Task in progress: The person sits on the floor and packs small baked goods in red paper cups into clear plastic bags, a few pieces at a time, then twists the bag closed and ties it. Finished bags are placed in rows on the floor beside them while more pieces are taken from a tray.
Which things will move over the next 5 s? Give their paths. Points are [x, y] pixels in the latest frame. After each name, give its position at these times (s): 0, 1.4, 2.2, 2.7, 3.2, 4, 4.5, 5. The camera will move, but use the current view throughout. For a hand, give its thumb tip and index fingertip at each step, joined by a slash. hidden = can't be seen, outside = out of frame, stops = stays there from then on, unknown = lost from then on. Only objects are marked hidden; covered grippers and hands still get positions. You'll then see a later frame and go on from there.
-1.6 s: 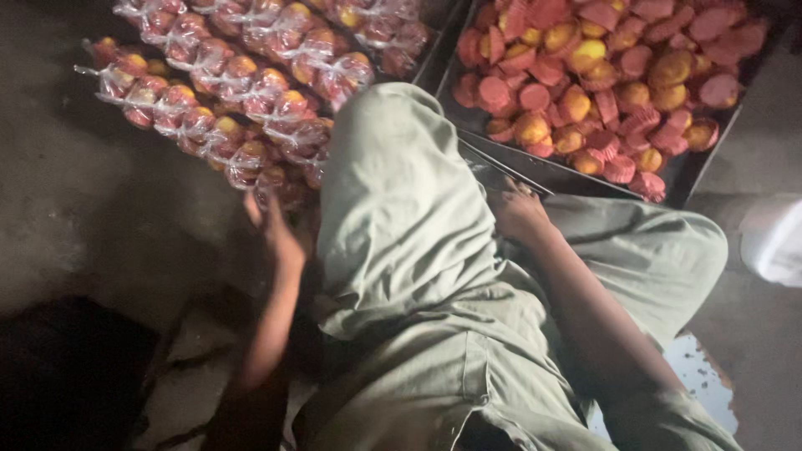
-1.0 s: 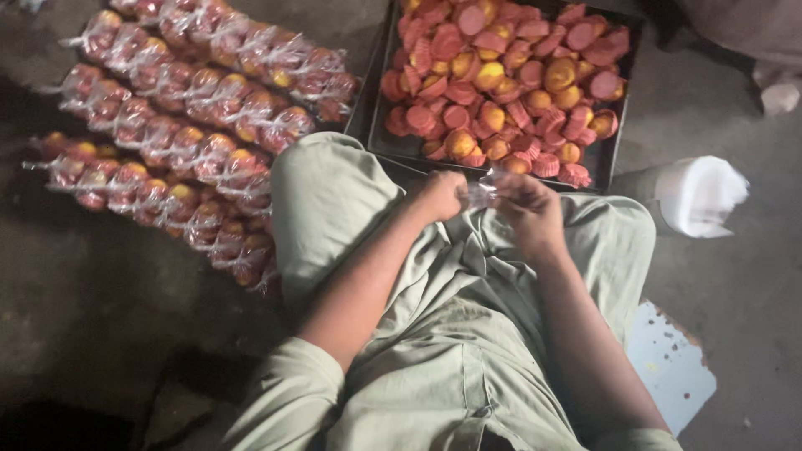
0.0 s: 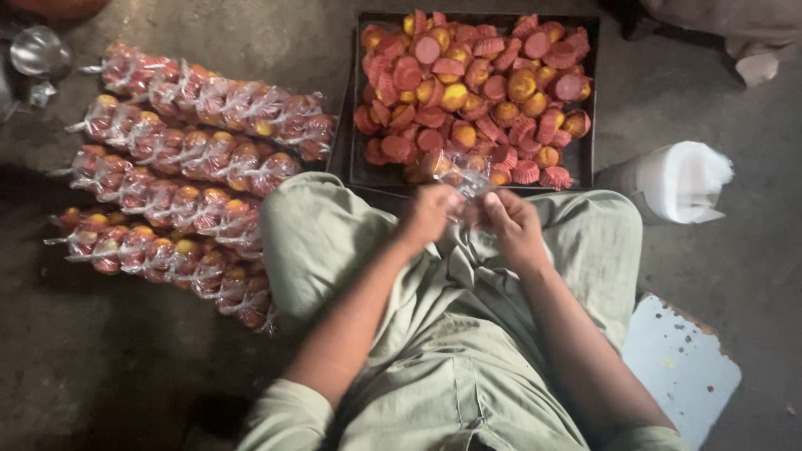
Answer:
clear plastic bag: [459, 178] [340, 107] [434, 121] [454, 134] [461, 176] [472, 240] [444, 172] [368, 109]
handful of cupcakes in red paper cups: hidden [559, 127] [482, 164] [504, 177] hidden hidden hidden hidden
left hand: [456, 198]/[462, 199] [388, 158]/[351, 132] [449, 171]/[458, 155] [456, 166]/[461, 177] [481, 217]/[494, 198] [489, 181]/[485, 183] [415, 159]/[426, 147] [335, 113]/[339, 82]
right hand: [490, 198]/[476, 208] [542, 136]/[562, 121] [475, 178]/[492, 146] [482, 191]/[522, 151] [491, 232]/[479, 214] [473, 206]/[461, 193] [522, 111]/[511, 109] [483, 56]/[489, 31]

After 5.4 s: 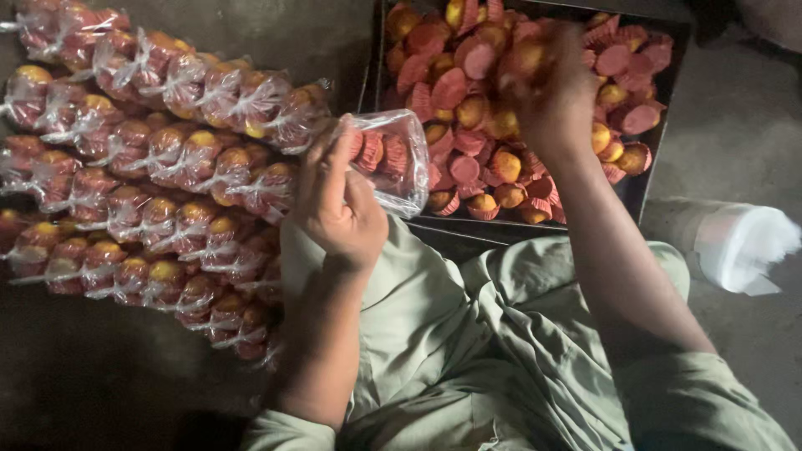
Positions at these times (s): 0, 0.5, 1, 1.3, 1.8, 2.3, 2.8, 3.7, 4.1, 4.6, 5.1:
clear plastic bag: [386, 160] [374, 160] [483, 241] [549, 314] [598, 316] [598, 318] [613, 335] [608, 331] [608, 330] [611, 330] [633, 372]
handful of cupcakes in red paper cups: [531, 59] [477, 52] [507, 220] hidden hidden hidden hidden hidden hidden hidden hidden
left hand: [337, 162]/[346, 120] [337, 166]/[345, 129] [448, 205]/[479, 171] [539, 261]/[590, 238] [684, 431]/[696, 431] [670, 420]/[674, 416] [695, 442]/[688, 443] [716, 441]/[707, 437] [717, 437]/[710, 430] [716, 426]/[718, 428] [629, 361]/[636, 344]
right hand: [505, 81]/[535, 39] [475, 77]/[479, 37] [506, 253]/[519, 222] [533, 265]/[527, 255] [597, 324]/[592, 311] [605, 400]/[595, 376] [601, 336]/[611, 310] [626, 345]/[646, 318] [641, 333]/[627, 299] [626, 377]/[632, 338] [644, 381]/[662, 378]

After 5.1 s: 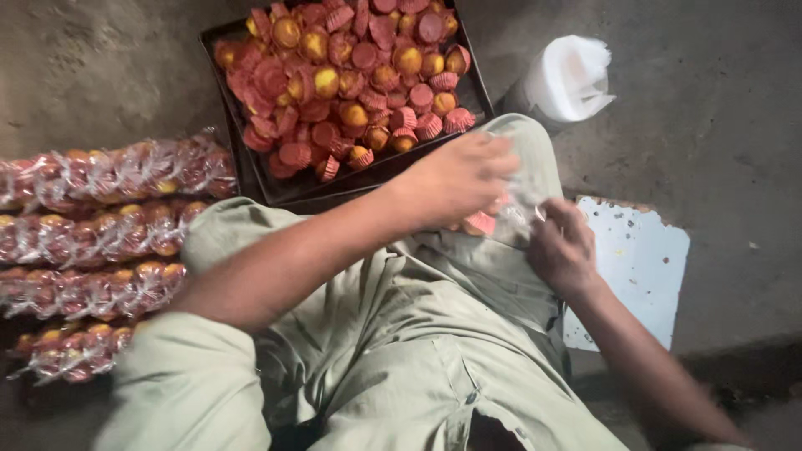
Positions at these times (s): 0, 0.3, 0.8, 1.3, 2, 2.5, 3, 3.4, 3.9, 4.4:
clear plastic bag: [491, 215] [435, 215] [391, 248] [495, 180] [490, 191] [378, 256] [121, 412] [105, 402] [84, 416] [84, 416]
left hand: [494, 211]/[491, 194] [425, 225]/[425, 205] [383, 279]/[393, 285] [523, 216]/[521, 179] [502, 233]/[520, 181] [374, 263]/[376, 265] [80, 434]/[105, 418] [72, 398]/[84, 394] [100, 388]/[74, 385] [231, 255]/[204, 232]
right hand: [535, 227]/[537, 214] [461, 237]/[457, 223] [435, 255]/[423, 245] [522, 209]/[531, 182] [505, 246]/[489, 210] [411, 248]/[389, 231] [403, 242]/[389, 236] [437, 235]/[424, 231] [426, 247]/[416, 243] [543, 107]/[539, 90]

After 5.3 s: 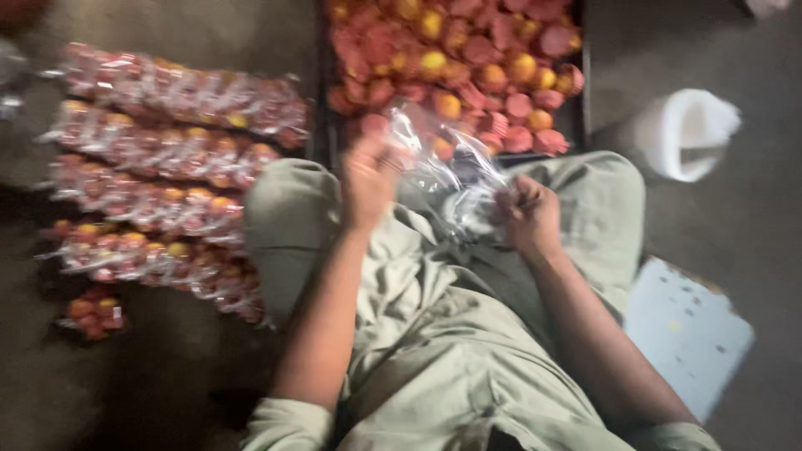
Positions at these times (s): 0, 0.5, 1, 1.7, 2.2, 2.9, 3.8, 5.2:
clear plastic bag: [424, 148] [373, 166] [451, 206] [443, 199] [447, 222] [266, 19] [357, 9] [424, 152]
spare clear plastic bags: [476, 210] [412, 198] hidden hidden hidden [426, 195] stops
handful of cupcakes in red paper cups: hidden hidden hidden hidden hidden [389, 11] [475, 87] [463, 196]
left hand: [403, 155]/[404, 156] [378, 141]/[373, 137] [427, 195]/[440, 185] [452, 201]/[427, 203] [443, 200]/[444, 183] [345, 60]/[314, 28] [388, 75]/[361, 20] [439, 193]/[451, 180]
right hand: [500, 197]/[496, 195] [419, 221]/[425, 217] [488, 179]/[483, 171] [452, 222]/[450, 217] [479, 234]/[464, 219] [371, 59]/[369, 20] [457, 107]/[486, 62] [441, 217]/[475, 172]

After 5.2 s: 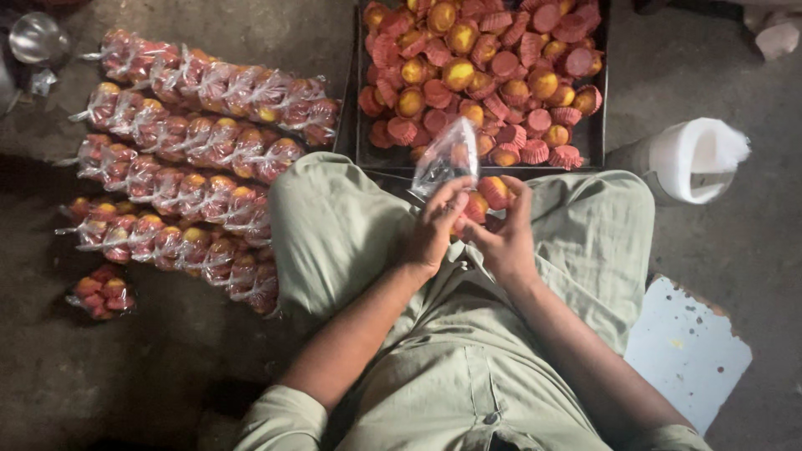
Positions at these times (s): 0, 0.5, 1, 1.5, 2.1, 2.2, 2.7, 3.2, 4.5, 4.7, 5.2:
clear plastic bag: [447, 157] [478, 197] [502, 220] [500, 236] [427, 166] [412, 149] [389, 108] [399, 111] [554, 225] [567, 249] [569, 244]
handful of cupcakes in red paper cups: hidden hidden hidden hidden hidden [533, 86] [514, 106] [513, 61] hidden hidden hidden
left hand: [460, 196]/[471, 185] [460, 189]/[472, 175] [524, 183]/[544, 170] [528, 190]/[547, 177] [408, 160]/[421, 136] [385, 145]/[400, 117] [358, 109]/[370, 80] [373, 121]/[381, 83] [667, 305]/[677, 303] [659, 330]/[675, 329] [661, 329]/[666, 326]
right hand: [461, 219]/[497, 179] [484, 211]/[495, 162] [513, 132]/[525, 128] [485, 186]/[481, 177] [530, 106]/[530, 82] [521, 115]/[519, 77] [490, 120]/[514, 94] [501, 81]/[515, 50] [570, 271]/[572, 249] [574, 289]/[583, 265] [576, 288]/[587, 257]

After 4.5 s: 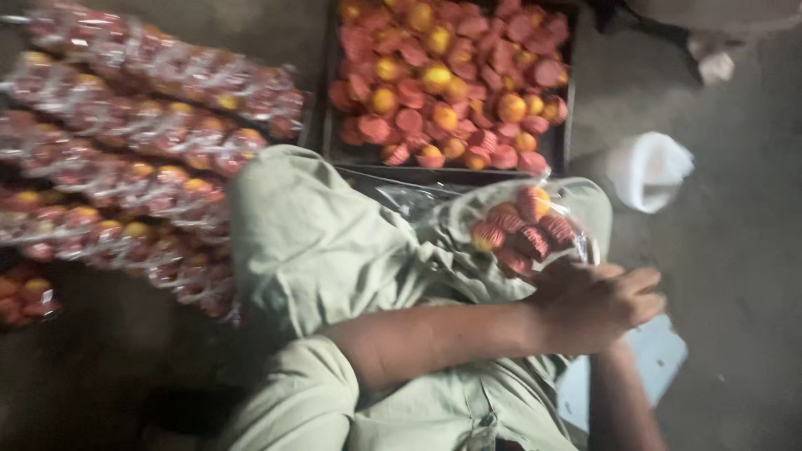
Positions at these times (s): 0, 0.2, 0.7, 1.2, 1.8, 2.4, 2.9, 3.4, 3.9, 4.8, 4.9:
clear plastic bag: [523, 229] [533, 253] [535, 248] [526, 244] [527, 240] [543, 241] [444, 272] [530, 198] [560, 245] [463, 224] [453, 268]
left hand: [625, 307]/[634, 305] [615, 330]/[630, 329] [618, 329]/[623, 327] [616, 326]/[615, 323] [617, 313]/[614, 313] [547, 248]/[557, 232] [435, 284]/[430, 296] [504, 236]/[510, 238] [565, 281]/[590, 231] [510, 283]/[531, 264] [479, 278]/[491, 259]
right hand: [535, 273]/[538, 252] [538, 291]/[546, 268] [540, 290]/[551, 260] [560, 303]/[560, 285] [556, 307]/[562, 287] [570, 272]/[582, 259] [474, 305]/[457, 288] [520, 266]/[538, 214] [585, 262]/[601, 251] [518, 279]/[512, 268] [487, 287]/[463, 257]

